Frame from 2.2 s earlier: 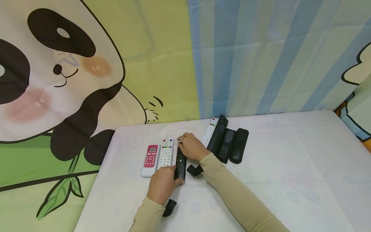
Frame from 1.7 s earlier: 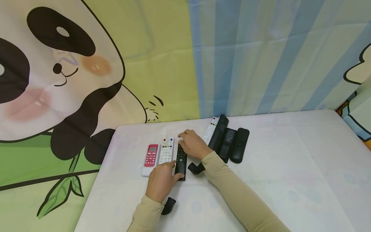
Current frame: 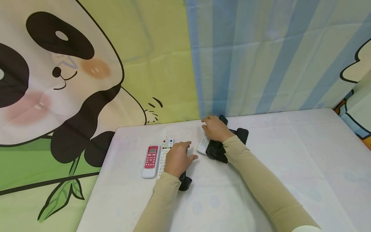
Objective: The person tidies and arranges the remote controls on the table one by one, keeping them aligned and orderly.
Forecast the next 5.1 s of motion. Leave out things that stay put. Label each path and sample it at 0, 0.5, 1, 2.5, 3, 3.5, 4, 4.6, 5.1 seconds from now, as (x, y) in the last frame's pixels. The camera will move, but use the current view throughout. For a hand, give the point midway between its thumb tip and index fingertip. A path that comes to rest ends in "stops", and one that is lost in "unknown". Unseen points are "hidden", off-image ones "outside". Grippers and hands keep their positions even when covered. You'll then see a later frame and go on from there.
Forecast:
white remote with colored buttons: (207, 138) (207, 138) (207, 136) (202, 140) (200, 144) (199, 149) (198, 154) (196, 158) (195, 159)
left hand: (193, 151) (197, 150) (201, 151) (198, 155) (196, 161) (195, 166) (195, 171) (194, 177) (194, 179)
right hand: (201, 124) (206, 121) (207, 122) (204, 123) (198, 125) (195, 130) (193, 134) (191, 139) (189, 141)

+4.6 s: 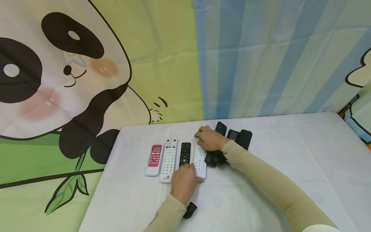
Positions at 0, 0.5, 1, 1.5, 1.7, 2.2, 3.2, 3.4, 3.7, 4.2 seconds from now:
left hand: (198, 176) (197, 178) (196, 179) (195, 177) (195, 177) (195, 175) (202, 162) (205, 161) (209, 159) (208, 158)
right hand: (195, 139) (193, 141) (191, 141) (191, 142) (191, 142) (192, 140) (203, 131) (207, 129) (209, 127) (211, 127)

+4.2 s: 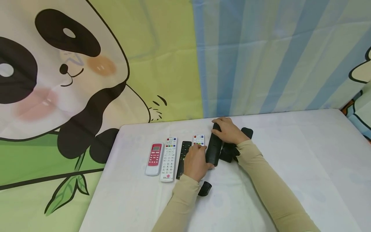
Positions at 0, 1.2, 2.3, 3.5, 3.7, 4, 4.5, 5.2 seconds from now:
right hand: (211, 126) (212, 124) (214, 117) (216, 114) (215, 114) (213, 114) (213, 117) (211, 123)

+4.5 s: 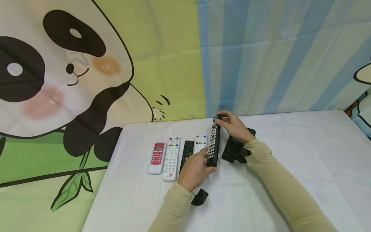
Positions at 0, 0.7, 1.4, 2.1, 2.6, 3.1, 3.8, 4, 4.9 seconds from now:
long black remote with white buttons: (214, 142) (214, 146) (215, 150) (216, 153) stops
left hand: (211, 159) (211, 163) (213, 166) (214, 168) (215, 171) (214, 171) (213, 170) (214, 170) (216, 162)
right hand: (216, 117) (213, 123) (215, 128) (215, 132) stops

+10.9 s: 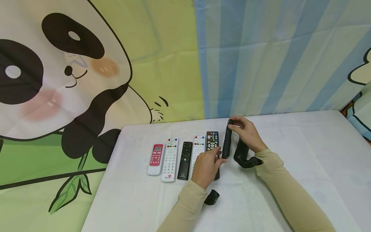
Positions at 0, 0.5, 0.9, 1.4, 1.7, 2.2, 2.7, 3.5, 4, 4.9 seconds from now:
short black remote with red button: (227, 139) (227, 140) (227, 143) (227, 147) (228, 150) (228, 154) (228, 156) stops
left hand: (223, 154) (224, 155) (224, 156) (224, 158) (225, 161) (227, 165) (226, 166) (227, 167) (229, 169) (236, 159)
right hand: (228, 122) (228, 122) (228, 125) (229, 130) (229, 133) (228, 137) (229, 138) (229, 140) (230, 137) unknown

